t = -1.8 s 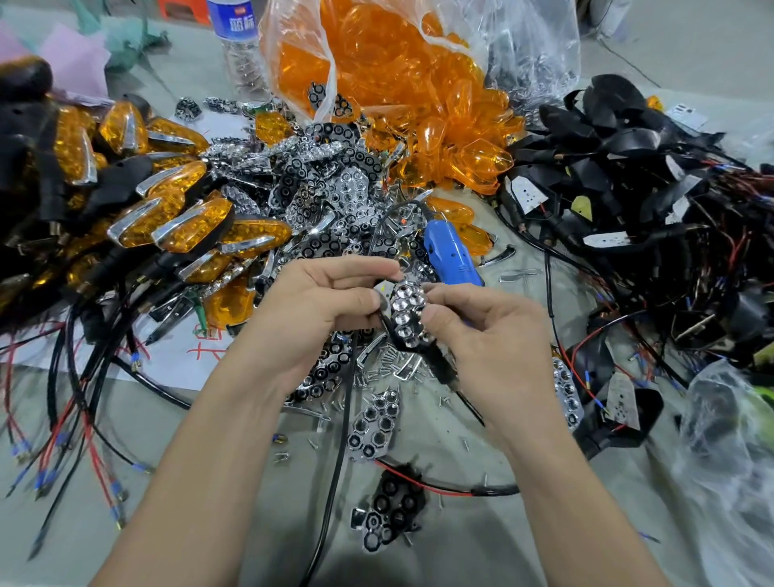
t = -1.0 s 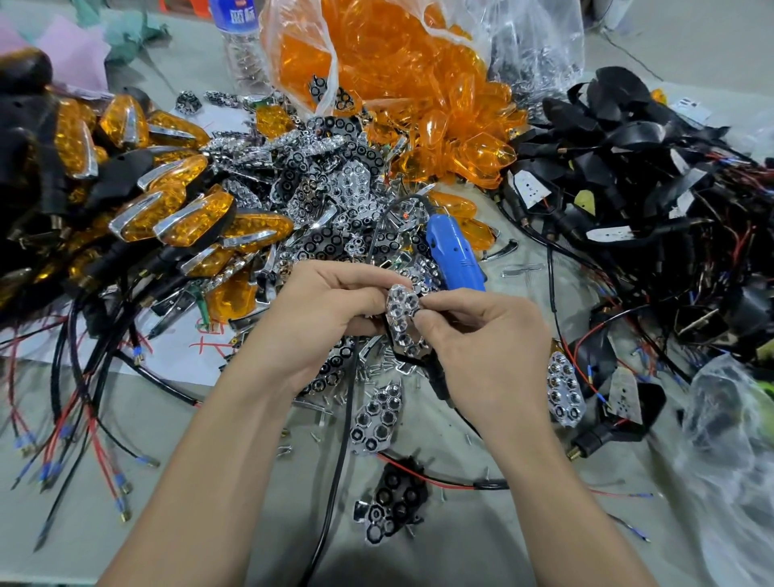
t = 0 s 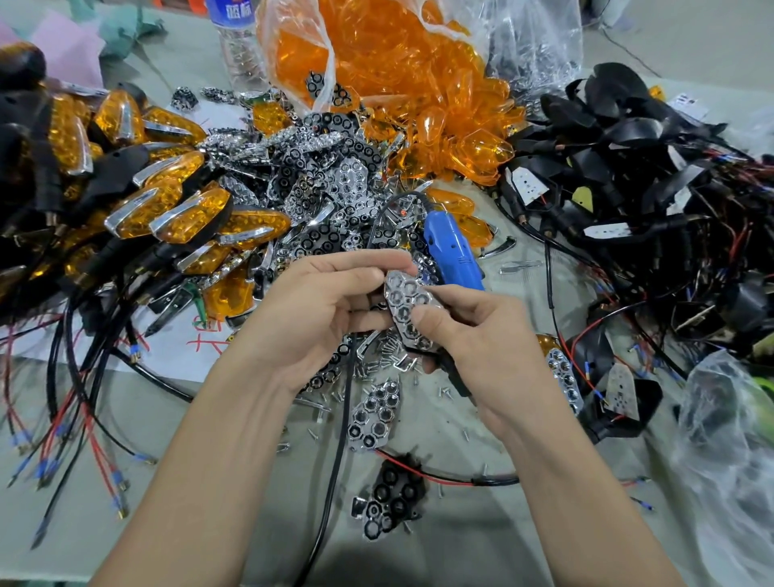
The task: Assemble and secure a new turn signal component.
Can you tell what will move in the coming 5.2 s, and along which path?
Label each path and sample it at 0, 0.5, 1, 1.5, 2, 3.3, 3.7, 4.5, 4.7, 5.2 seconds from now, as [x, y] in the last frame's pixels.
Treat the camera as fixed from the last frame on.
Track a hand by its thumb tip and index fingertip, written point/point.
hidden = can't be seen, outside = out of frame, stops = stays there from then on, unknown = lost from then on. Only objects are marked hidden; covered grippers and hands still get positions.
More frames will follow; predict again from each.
black turn signal housing with cable: [418, 324] [418, 330] [418, 319] [363, 272] [350, 275] [372, 261] [377, 260] [343, 260] [340, 257] [381, 262]
chrome LED reflector: [411, 311] [411, 319] [411, 308] [357, 265] [343, 269] [367, 252] [373, 252] [337, 253] [333, 248] [375, 251]
left hand: [379, 279]/[413, 267] [396, 292]/[410, 267] [397, 281]/[416, 279] [339, 242]/[353, 225] [320, 247]/[326, 235] [372, 280]/[375, 203] [352, 256]/[380, 203] [323, 248]/[331, 205] [315, 241]/[322, 194] [372, 290]/[387, 185]
right hand: [406, 311]/[401, 296] [406, 317]/[400, 327] [413, 310]/[394, 292] [420, 352]/[407, 335] [442, 343]/[438, 363] [423, 350]/[425, 366] [428, 352]/[428, 368] [408, 354]/[406, 342] [409, 373]/[405, 345] [399, 324]/[389, 341]

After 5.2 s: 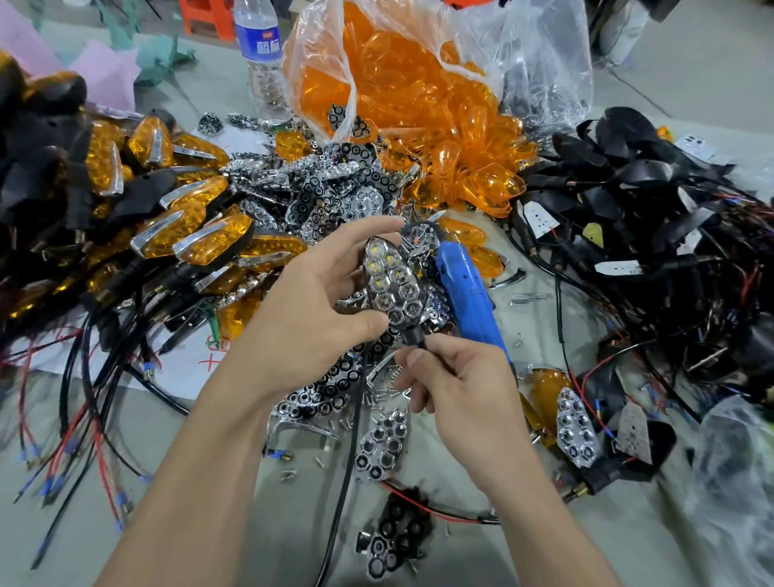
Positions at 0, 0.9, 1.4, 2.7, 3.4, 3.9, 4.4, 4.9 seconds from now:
black turn signal housing with cable: [397, 293] [393, 300] [394, 298] [402, 294] [394, 306] [352, 316] [351, 316] [359, 315]
chrome LED reflector: [392, 283] [388, 292] [389, 290] [400, 282] [392, 297] [348, 308] [349, 308] [357, 308]
left hand: [387, 321]/[407, 221] [373, 284]/[389, 231] [375, 283]/[391, 230] [403, 267]/[415, 258] [381, 289]/[407, 301] [340, 294]/[352, 299] [341, 293]/[332, 290] [349, 295]/[363, 297]
right hand: [411, 354]/[400, 371] [415, 360]/[411, 374] [418, 356]/[423, 374] [401, 286]/[398, 266] [393, 314]/[394, 287] [425, 346]/[400, 344] [458, 331]/[437, 295] [465, 311]/[458, 315]

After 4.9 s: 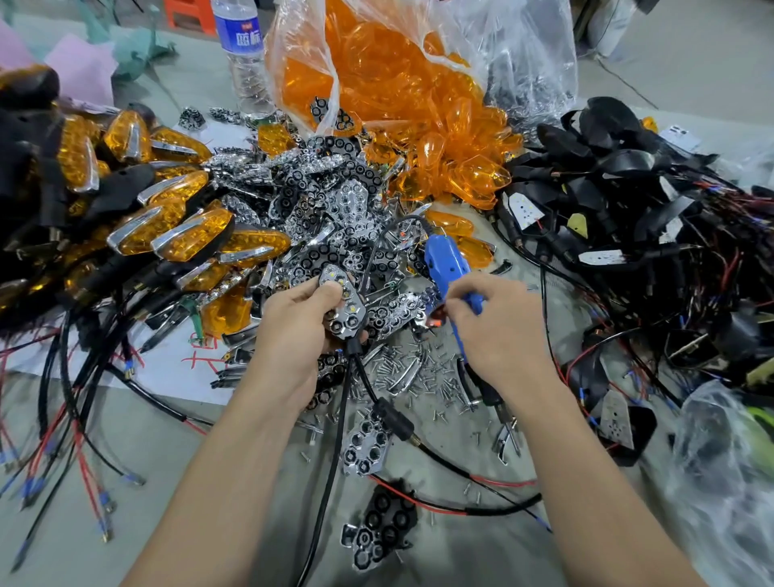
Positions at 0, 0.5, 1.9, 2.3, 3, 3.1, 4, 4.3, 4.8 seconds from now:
black turn signal housing with cable: [345, 309] [357, 305] [319, 303] [312, 308] [262, 333] [255, 335] [315, 323] hidden hidden
chrome LED reflector: [342, 301] [355, 298] [316, 295] [311, 300] [258, 323] [251, 327] [315, 316] [292, 305] hidden
amber lens cover: [536, 382] [536, 382] [536, 382] [539, 385] [299, 331] [299, 331] [423, 305] [390, 304] [305, 294]
left hand: [334, 288]/[348, 291] [347, 279]/[360, 276] [313, 279]/[323, 279] [307, 287]/[313, 294] [261, 305]/[268, 314] [254, 308]/[261, 311] [316, 298]/[314, 268] [334, 287]/[323, 254] [305, 293]/[322, 276]
right hand: [451, 302]/[443, 307] [438, 276]/[414, 260] [540, 337]/[522, 310] [535, 392]/[538, 359] [491, 328]/[472, 313] [454, 324]/[433, 307] [445, 279]/[424, 291] [411, 280]/[392, 297] [402, 309]/[385, 306]

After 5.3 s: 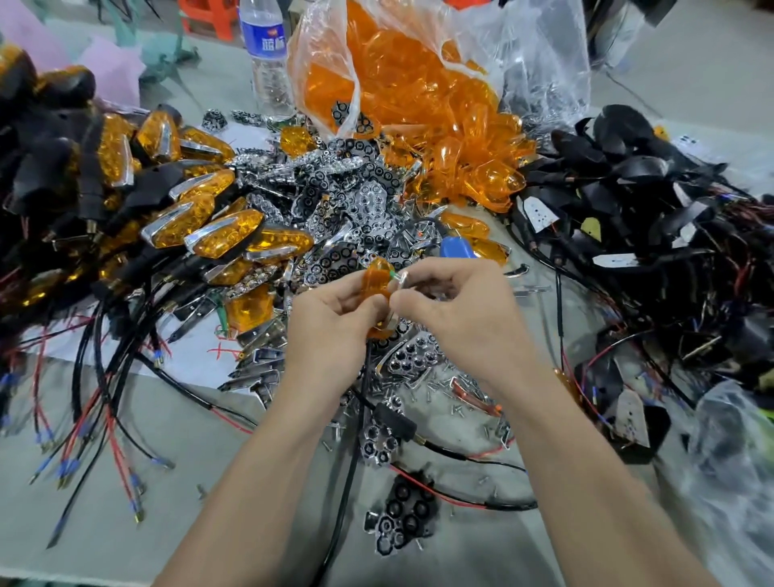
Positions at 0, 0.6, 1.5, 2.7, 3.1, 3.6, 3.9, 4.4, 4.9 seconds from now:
black turn signal housing with cable: hidden hidden hidden [289, 307] [301, 308] [344, 313] [365, 312] [374, 310] [398, 296]
chrome LED reflector: hidden hidden hidden [289, 302] [296, 301] [336, 304] [348, 313] hidden hidden
amber lens cover: [380, 297] [395, 312] [409, 307] [323, 315] [331, 324] [369, 310] [372, 306] [380, 307] [402, 293]
chrome trim strip: [397, 290] [409, 324] [415, 313] [334, 317] [342, 327] [382, 316] [384, 312] [394, 312] [404, 294]
left hand: [385, 298]/[401, 273] [390, 313]/[418, 299] [431, 355]/[433, 295] [308, 306]/[309, 289] [311, 305]/[306, 290] [328, 298]/[343, 276] [340, 300]/[361, 272] [363, 308]/[374, 271] [389, 276]/[401, 265]
right hand: [395, 300]/[392, 301] [405, 320]/[407, 340] [407, 307]/[421, 304] [307, 343]/[316, 319] [316, 349]/[335, 329] [350, 332]/[372, 299] [350, 332]/[372, 288] [361, 330]/[380, 307] [395, 308]/[408, 271]

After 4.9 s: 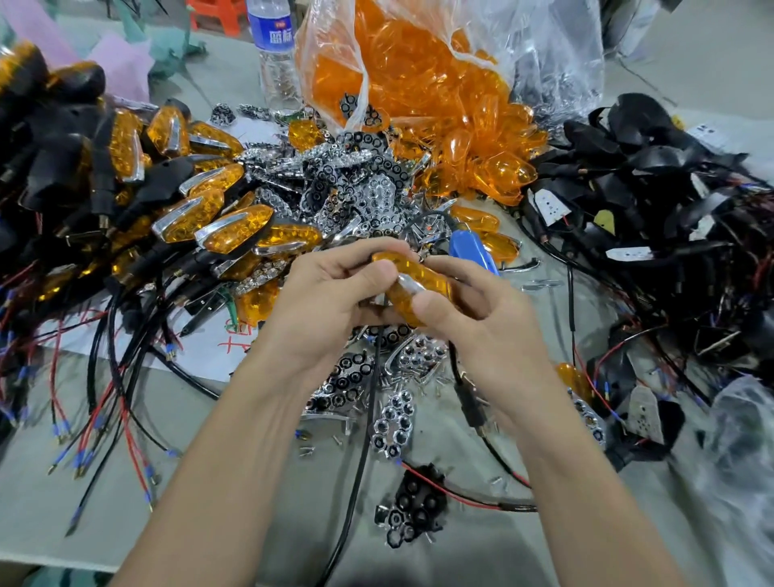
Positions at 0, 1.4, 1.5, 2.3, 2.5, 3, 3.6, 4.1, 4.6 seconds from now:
black turn signal housing with cable: [409, 290] [485, 247] [493, 234] [493, 251] [492, 260] [532, 200] [445, 264] [445, 271] [437, 263]
amber lens cover: [412, 287] [491, 243] [504, 243] [509, 270] [502, 279] [530, 212] [436, 284] [438, 285] [432, 281]
chrome trim strip: [415, 288] [496, 259] [508, 258] [482, 273] [476, 279] [525, 202] [430, 278] [430, 287] [442, 275]
left hand: [399, 270]/[412, 259] [499, 284]/[495, 251] [487, 280]/[490, 234] [510, 284]/[504, 231] [498, 294]/[495, 247] [498, 226]/[496, 212] [442, 260]/[471, 246] [446, 258]/[460, 253] [461, 263]/[453, 238]
right hand: [405, 302]/[418, 265] [493, 262]/[475, 240] [503, 268]/[495, 224] [515, 282]/[493, 248] [506, 288]/[485, 254] [532, 212]/[519, 192] [431, 294]/[439, 237] [428, 296]/[436, 243] [427, 303]/[433, 261]

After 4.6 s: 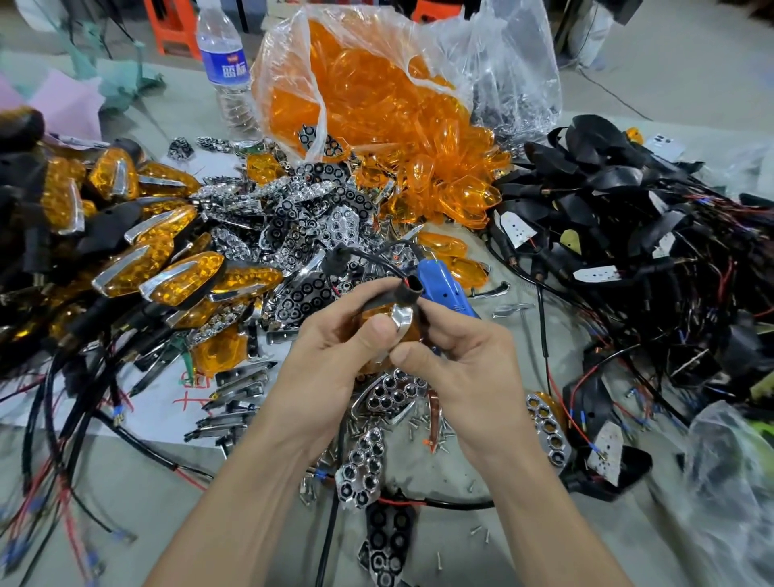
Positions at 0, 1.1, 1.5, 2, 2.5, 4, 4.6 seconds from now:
black turn signal housing with cable: [393, 310] [388, 304] [374, 316] [399, 317] [410, 325] [346, 302] [340, 312]
amber lens cover: [389, 329] [389, 316] [382, 317] [413, 321] [415, 334] [339, 285] [323, 309]
chrome trim strip: [399, 322] hidden hidden [416, 343] hidden hidden hidden
left hand: [411, 319]/[408, 284] [402, 333]/[391, 273] [395, 306]/[414, 296] [412, 320]/[424, 289] [429, 332]/[431, 288] [346, 330]/[346, 298] [356, 326]/[356, 299]
right hand: [387, 351]/[393, 301] [398, 335]/[388, 284] [381, 358]/[369, 328] [409, 351]/[400, 316] [434, 326]/[407, 286] [436, 363]/[426, 364] [445, 396]/[430, 397]

